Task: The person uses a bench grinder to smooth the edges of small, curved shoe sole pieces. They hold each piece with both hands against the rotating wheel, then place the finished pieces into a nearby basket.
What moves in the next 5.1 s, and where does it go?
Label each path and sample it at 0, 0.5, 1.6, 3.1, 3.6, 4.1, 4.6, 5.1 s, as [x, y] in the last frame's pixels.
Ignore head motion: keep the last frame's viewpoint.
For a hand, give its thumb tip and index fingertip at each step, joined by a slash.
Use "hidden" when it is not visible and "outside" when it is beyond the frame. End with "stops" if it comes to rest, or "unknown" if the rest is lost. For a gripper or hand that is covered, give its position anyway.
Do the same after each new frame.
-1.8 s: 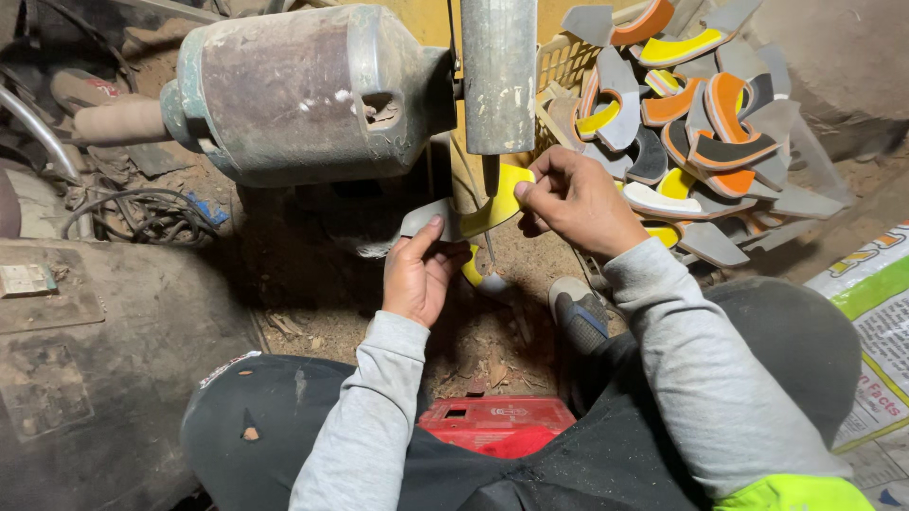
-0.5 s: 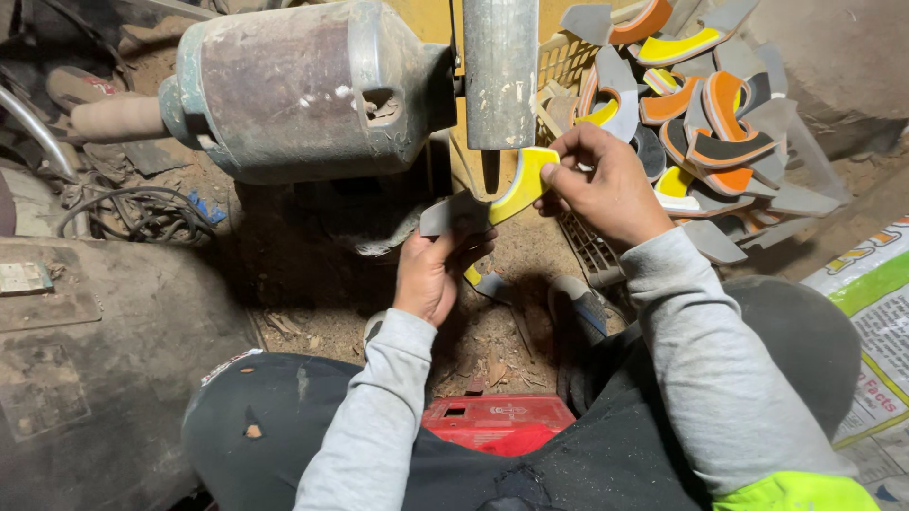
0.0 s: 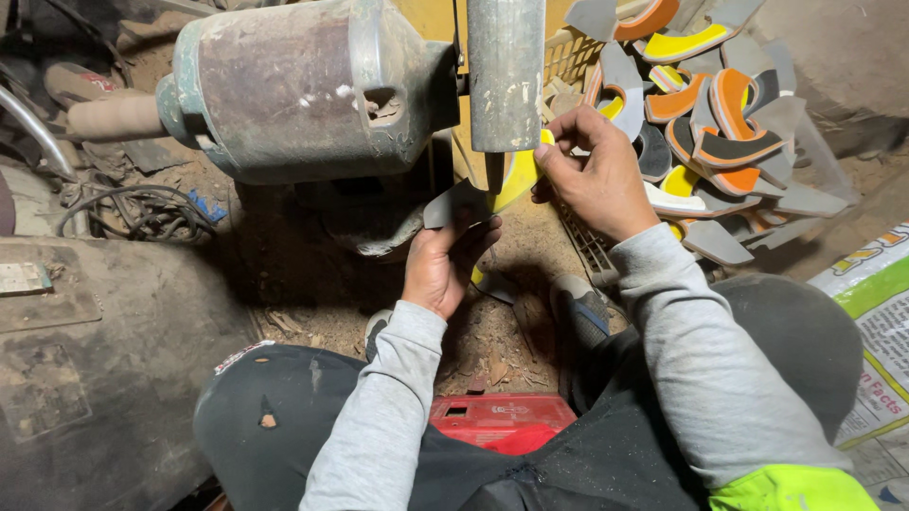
curved yellow and grey sole piece: [493, 202] [468, 219] [496, 198] [497, 199] [485, 203] [463, 226] [471, 236] [553, 214]
left hand: [461, 214]/[474, 200] [432, 225]/[444, 222] [465, 215]/[472, 196] [463, 219]/[473, 201] [452, 221]/[453, 202] [430, 233]/[437, 219] [451, 272]/[456, 245] [562, 269]/[564, 271]
right hand: [541, 147]/[551, 138] [518, 190]/[529, 180] [545, 149]/[551, 133] [544, 154]/[550, 132] [529, 161]/[536, 140] [512, 201]/[521, 187] [534, 221]/[533, 194] [535, 175]/[527, 158]

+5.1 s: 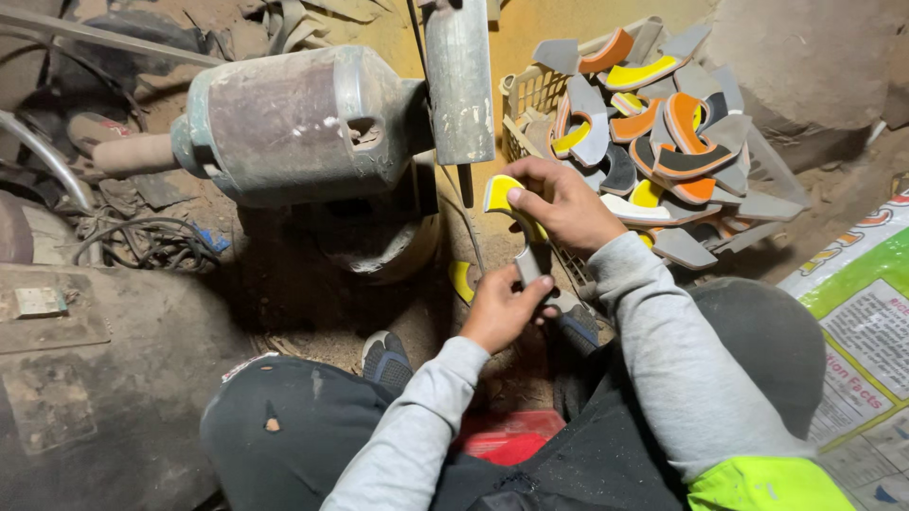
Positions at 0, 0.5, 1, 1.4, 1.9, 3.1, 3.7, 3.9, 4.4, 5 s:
curved yellow and grey sole piece: [531, 230] [530, 220] [520, 241] [486, 217] [483, 219] [461, 236] [441, 248] [420, 253] [427, 258] [494, 255]
left hand: [544, 282]/[547, 284] [557, 267]/[564, 270] [496, 263]/[498, 262] [449, 229]/[465, 220] [446, 226]/[460, 216] [427, 239]/[433, 230] [408, 239]/[412, 236] [392, 231]/[392, 227] [401, 241]/[402, 225] [489, 309]/[484, 278]
right hand: [511, 194]/[503, 179] [493, 182]/[496, 167] [529, 192]/[534, 190] [515, 166]/[519, 159] [511, 164]/[513, 148] [492, 201]/[497, 184] [484, 236]/[499, 214] [481, 272]/[484, 251] [486, 289]/[493, 267] [547, 223]/[546, 191]

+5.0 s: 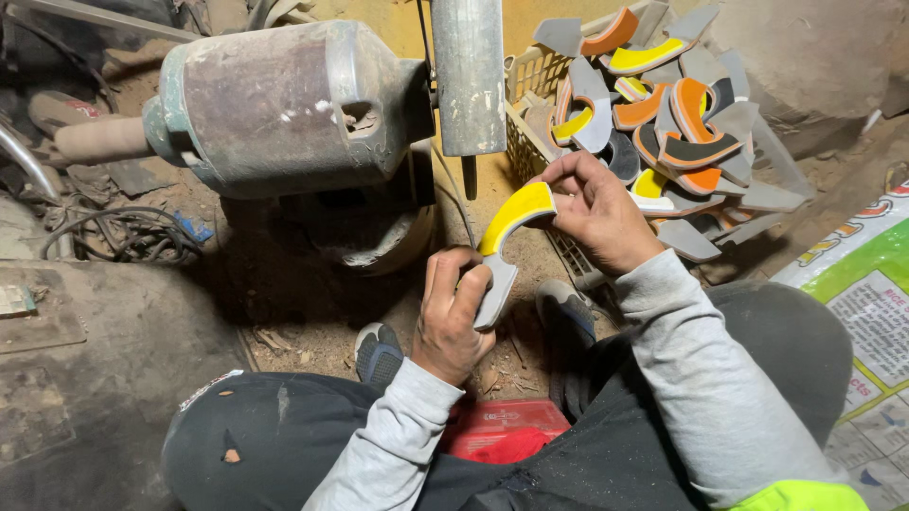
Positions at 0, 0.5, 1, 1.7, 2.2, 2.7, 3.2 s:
curved yellow and grey sole piece: [494, 247] [492, 212] [477, 207] [477, 207] [470, 217] [462, 226] [455, 232]
left hand: [489, 303]/[485, 273] [487, 258]/[478, 257] [480, 241]/[473, 227] [473, 239]/[469, 224] [456, 252]/[456, 243] [437, 257]/[442, 250] [432, 258]/[431, 264]
right hand: [549, 214]/[548, 180] [508, 192]/[515, 144] [492, 176]/[500, 125] [490, 178]/[497, 132] [486, 192]/[494, 151] [482, 205]/[492, 170] [478, 215]/[492, 187]

